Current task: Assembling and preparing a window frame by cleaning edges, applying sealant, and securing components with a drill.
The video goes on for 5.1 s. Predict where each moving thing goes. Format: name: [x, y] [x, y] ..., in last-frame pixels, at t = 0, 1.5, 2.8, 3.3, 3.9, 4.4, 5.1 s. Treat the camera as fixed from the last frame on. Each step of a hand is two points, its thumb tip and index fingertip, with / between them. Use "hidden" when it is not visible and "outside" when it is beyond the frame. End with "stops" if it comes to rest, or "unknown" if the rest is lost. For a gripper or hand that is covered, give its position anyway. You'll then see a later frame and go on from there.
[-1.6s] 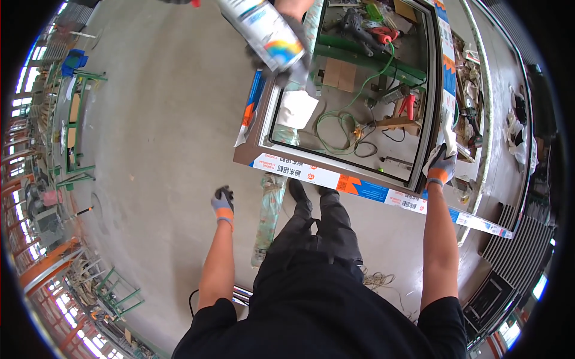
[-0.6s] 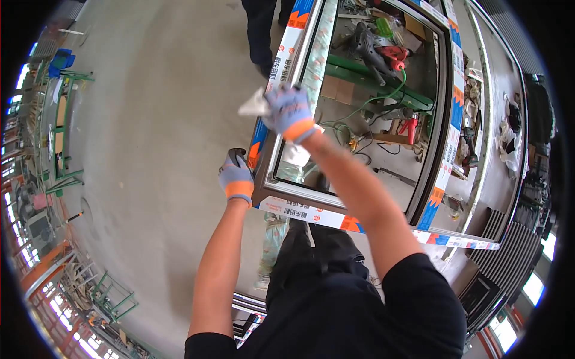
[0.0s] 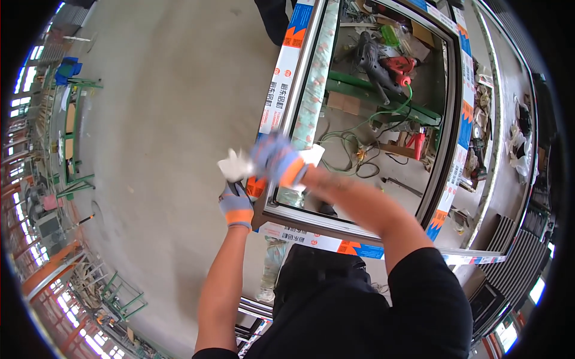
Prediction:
white wiping cloth: [236, 166] outside [262, 67] [268, 37] outside outside [229, 41]
left hand: [236, 185]/[235, 180] [232, 195]/[235, 190] [229, 172]/[229, 163] [300, 72]/[270, 46] [295, 74]/[273, 62] [298, 71]/[275, 55] [294, 68]/[276, 57]
right hand: [258, 153]/[260, 146] outside [278, 61]/[279, 51] [287, 36]/[289, 23] outside outside [245, 33]/[243, 27]

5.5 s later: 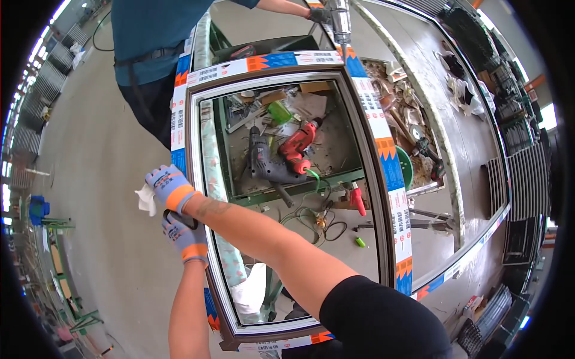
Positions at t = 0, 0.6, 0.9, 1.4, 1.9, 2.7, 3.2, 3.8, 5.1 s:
white wiping cloth: [146, 198] [155, 196] [157, 193] [156, 195] [165, 191] [165, 190] [166, 189] [162, 189] [162, 186]
left hand: [193, 215]/[173, 211] [197, 211]/[164, 201] [196, 213]/[164, 201] [197, 212]/[165, 198] [201, 210]/[169, 198] [200, 208]/[173, 196] [200, 208]/[172, 196] [199, 213]/[165, 197] [191, 208]/[167, 193]
right hand: [154, 192]/[152, 182] [163, 197]/[161, 189] [165, 196]/[162, 189] [164, 198]/[162, 191] [168, 194]/[169, 184] [169, 192]/[170, 181] [168, 192]/[170, 181] [168, 194]/[168, 183] [162, 189]/[166, 183]

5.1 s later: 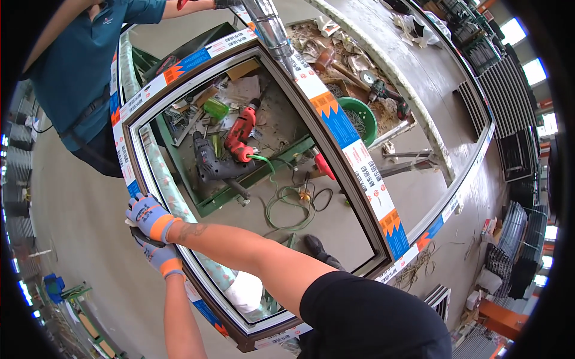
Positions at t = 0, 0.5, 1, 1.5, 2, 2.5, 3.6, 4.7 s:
white wiping cloth: [131, 222] [255, 227] [344, 187] [333, 179] [312, 160] stops
right hand: [131, 224]/[134, 217] [277, 216]/[270, 199] [365, 191]/[364, 177] [351, 185]/[347, 169] [336, 159]/[333, 144] [341, 153]/[337, 142] [334, 160]/[334, 145] [334, 161]/[334, 145]

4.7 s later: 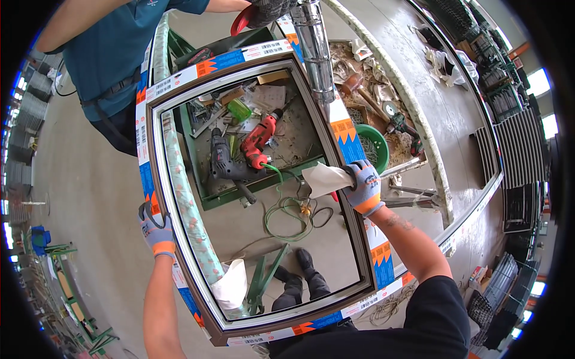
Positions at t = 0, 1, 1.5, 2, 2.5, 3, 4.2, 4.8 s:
white wiping cloth: [325, 179] [325, 179] [332, 179] [327, 176] [325, 171] [315, 148] [282, 42] [261, 77]
left hand: [164, 216]/[147, 204] [163, 216]/[146, 208] [171, 212]/[151, 199] [173, 180]/[148, 160] [167, 164]/[145, 147] [159, 189]/[134, 181] [154, 200]/[129, 192] [152, 199]/[127, 193]
right hand: [342, 185]/[344, 170] [343, 184]/[344, 170] [351, 181]/[351, 169] [351, 175]/[349, 164] [347, 171]/[346, 160] [336, 151]/[334, 135] [293, 44]/[296, 38] [290, 72]/[287, 63]

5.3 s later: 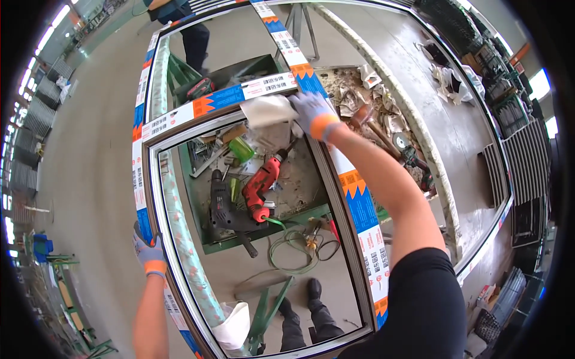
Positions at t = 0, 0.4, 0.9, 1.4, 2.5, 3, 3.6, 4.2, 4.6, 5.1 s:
white wiping cloth: [268, 111] [287, 128] [342, 187] [204, 186] [176, 216] [169, 220] [179, 221] [182, 216] stops
caulking gun with red handle: [326, 222] [326, 222] [326, 222] hidden [347, 213] [334, 218] [323, 271] [348, 266] [229, 136] [152, 148]
left hand: [158, 233]/[132, 225] [161, 228]/[136, 219] [170, 223]/[145, 215] [181, 217]/[150, 202] [167, 226]/[154, 211] [166, 225]/[155, 210] [176, 230]/[164, 213] [180, 227]/[167, 210] stops
right hand: [310, 110]/[305, 99] [323, 131]/[320, 119] [366, 173]/[365, 159] [201, 190]/[196, 180] [331, 223]/[336, 225] [333, 235]/[334, 233] [340, 294]/[341, 292] [371, 341]/[371, 297] [254, 255]/[250, 190] [144, 237]/[147, 192]

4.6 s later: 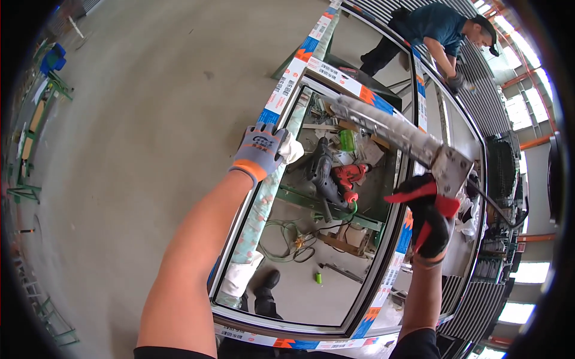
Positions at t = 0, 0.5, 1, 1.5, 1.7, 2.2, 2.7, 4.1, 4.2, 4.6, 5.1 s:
white wiping cloth: [291, 148] [293, 149] [295, 149] [294, 148] [293, 147] [293, 149] [290, 148] [272, 141] [269, 139] [281, 142] [305, 128]
caulking gun with red handle: [415, 145] [390, 108] [382, 103] [376, 96] [374, 93] [372, 88] [369, 74] [344, 233] [340, 231] [337, 233] [361, 232]
left hand: [278, 157]/[281, 133] [280, 158]/[281, 131] [281, 158]/[281, 131] [280, 156]/[280, 130] [280, 155]/[280, 129] [280, 156]/[280, 131] [278, 155]/[280, 130] [263, 145]/[267, 122] [258, 144]/[262, 121] [267, 147]/[265, 122] [284, 156]/[278, 127]
right hand: [434, 213]/[427, 184] [421, 167]/[406, 138] [412, 158]/[399, 134] [411, 142]/[396, 133] [411, 138]/[394, 126] [405, 126]/[392, 121] [396, 108]/[383, 108] [333, 242]/[333, 243] [332, 237]/[331, 239] [338, 248]/[348, 244] [321, 120]/[324, 117]

